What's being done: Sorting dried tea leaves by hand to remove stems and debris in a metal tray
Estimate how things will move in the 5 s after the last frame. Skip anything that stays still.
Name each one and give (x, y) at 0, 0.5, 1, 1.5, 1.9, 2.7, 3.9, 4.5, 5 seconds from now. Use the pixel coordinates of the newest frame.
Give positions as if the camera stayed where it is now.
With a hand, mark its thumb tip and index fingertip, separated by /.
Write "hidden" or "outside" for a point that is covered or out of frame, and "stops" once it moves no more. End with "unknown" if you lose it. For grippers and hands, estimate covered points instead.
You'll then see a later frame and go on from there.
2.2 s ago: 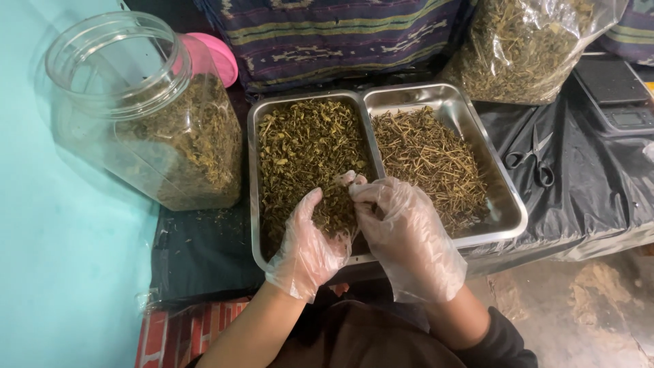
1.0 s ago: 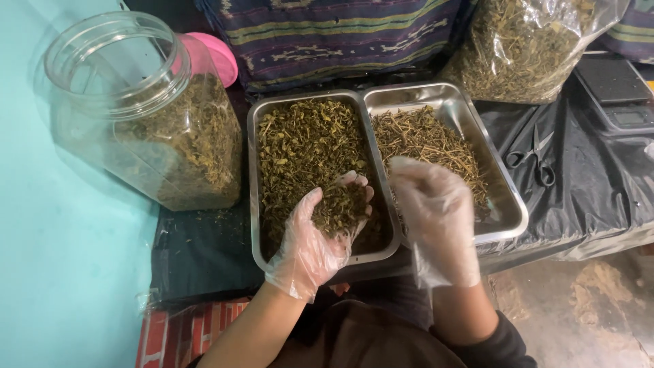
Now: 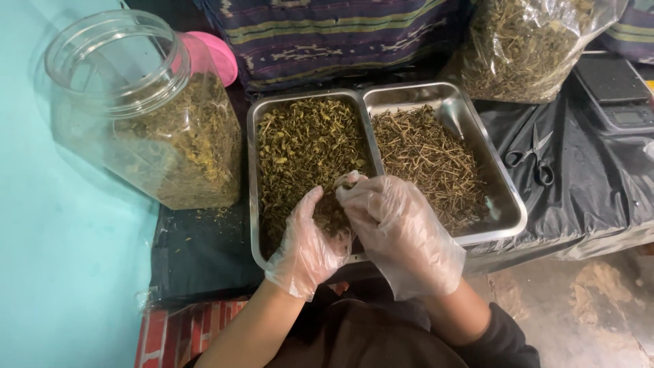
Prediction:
handful of dried tea leaves: (330, 212) (327, 216) (333, 212) (343, 209) (344, 209) (327, 218) (327, 218) (324, 218) (333, 215)
left hand: (325, 181)/(349, 185) (335, 181)/(354, 185) (329, 185)/(345, 192) (322, 189)/(345, 185) (318, 198)/(347, 190) (313, 185)/(353, 183) (311, 179)/(347, 180) (310, 181)/(342, 183) (308, 190)/(335, 197)
right hand: (342, 204)/(340, 205) (334, 209)/(334, 199) (343, 197)/(343, 197) (371, 197)/(365, 187) (391, 173)/(394, 159) (336, 196)/(335, 191) (338, 214)/(331, 203) (343, 207)/(341, 202) (344, 200)/(347, 194)

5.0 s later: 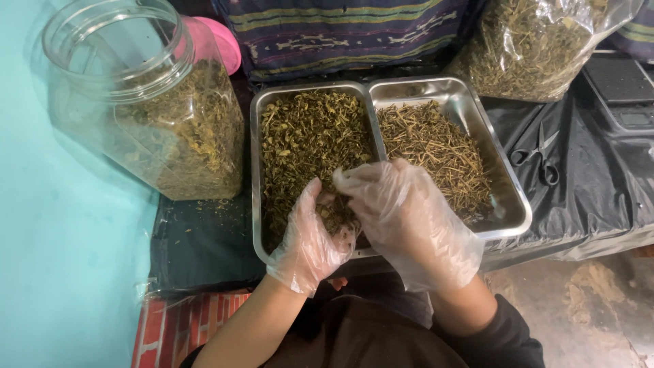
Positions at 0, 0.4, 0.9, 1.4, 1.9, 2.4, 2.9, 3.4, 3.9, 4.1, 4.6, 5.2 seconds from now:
handful of dried tea leaves: (336, 210) (330, 211) (330, 212) (349, 202) (349, 201) (328, 210) (342, 206) (334, 195) (350, 199) (351, 198) (331, 207) (340, 203)
left hand: (312, 183)/(339, 191) (315, 184)/(342, 185) (318, 182)/(342, 188) (316, 183)/(346, 190) (315, 184)/(344, 188) (320, 172)/(355, 174) (316, 176)/(350, 182) (319, 164)/(343, 181) (319, 175)/(352, 176) (316, 174)/(345, 176) (324, 170)/(355, 170) (326, 177)/(351, 178)
right hand: (350, 194)/(353, 188) (342, 194)/(343, 189) (350, 177)/(348, 177) (385, 186)/(379, 184) (389, 196)/(386, 184) (334, 215)/(335, 200) (346, 190)/(355, 181) (327, 222)/(327, 213) (391, 182)/(388, 180) (417, 161)/(421, 153) (342, 207)/(343, 195) (370, 211)/(359, 202)

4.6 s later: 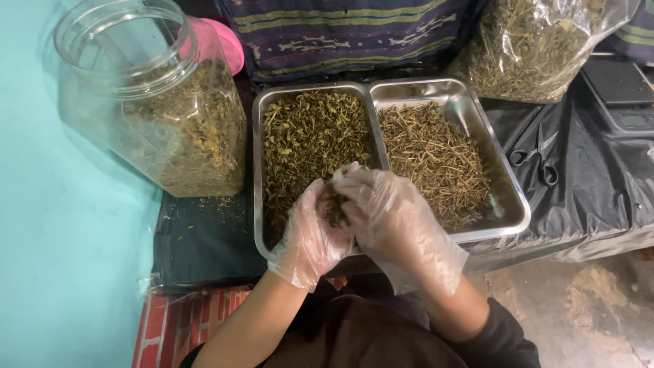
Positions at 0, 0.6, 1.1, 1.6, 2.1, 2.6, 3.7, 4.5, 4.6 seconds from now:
handful of dried tea leaves: (332, 205) (341, 202) (344, 204) (344, 201) (338, 208) (346, 201) (345, 199) (344, 202) (342, 203)
left hand: (325, 168)/(356, 169) (327, 176)/(351, 178) (321, 178)/(338, 184) (333, 177)/(354, 178) (364, 226)/(346, 181) (325, 168)/(355, 173) (326, 182)/(350, 177) (334, 178)/(343, 185) (340, 186)/(337, 186)
right hand: (343, 204)/(343, 193) (370, 209)/(359, 200) (372, 194)/(361, 182) (383, 196)/(379, 179) (353, 178)/(335, 171) (412, 166)/(409, 159) (393, 205)/(379, 206) (370, 195)/(374, 179) (364, 204)/(363, 191)

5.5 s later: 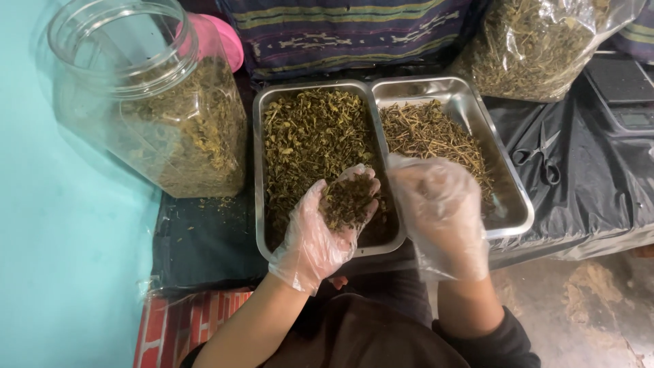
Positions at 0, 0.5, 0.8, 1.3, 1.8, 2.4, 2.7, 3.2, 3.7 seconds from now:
left hand: (325, 187)/(355, 180) (329, 181)/(358, 178) (328, 175)/(359, 171) (325, 185)/(354, 180) (322, 201)/(347, 191) (325, 182)/(355, 167) (325, 181)/(356, 167) (328, 180)/(358, 170) (329, 177)/(355, 170)
right hand: (406, 168)/(398, 176) (379, 200)/(375, 199) (367, 202)/(366, 203) (421, 176)/(412, 174) (379, 217)/(364, 224) (357, 200)/(358, 200) (366, 199)/(360, 194) (372, 191)/(370, 191) (362, 191)/(366, 177)

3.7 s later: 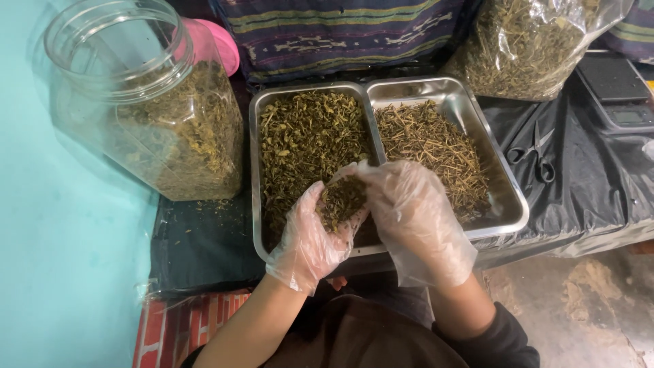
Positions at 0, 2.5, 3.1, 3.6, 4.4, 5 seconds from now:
right hand: (356, 191)/(361, 178) (353, 212)/(366, 210) (354, 209)/(374, 214) (355, 217)/(364, 213) (363, 211)/(365, 229) (356, 219)/(361, 223)

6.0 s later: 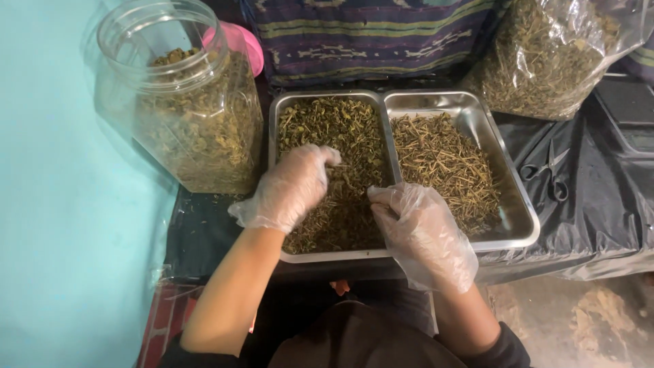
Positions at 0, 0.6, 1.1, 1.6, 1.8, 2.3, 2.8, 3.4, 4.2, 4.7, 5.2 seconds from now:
left hand: (326, 178)/(339, 160) (302, 157)/(312, 141) (296, 167)/(306, 158) (294, 170)/(305, 159) (294, 172)/(305, 160) (299, 166)/(307, 162) (304, 162)/(310, 162) (341, 199)/(338, 127) (331, 141)/(343, 132) (324, 120)/(332, 103) (331, 134)/(333, 114)
right hand: (371, 211)/(368, 202) (372, 209)/(364, 202) (362, 195)/(352, 193) (376, 186)/(367, 176) (382, 186)/(372, 184) (363, 165)/(363, 174) (446, 153)/(449, 146) (369, 156)/(364, 155) (370, 141)/(358, 138) (344, 165)/(342, 161) (374, 118)/(371, 121)

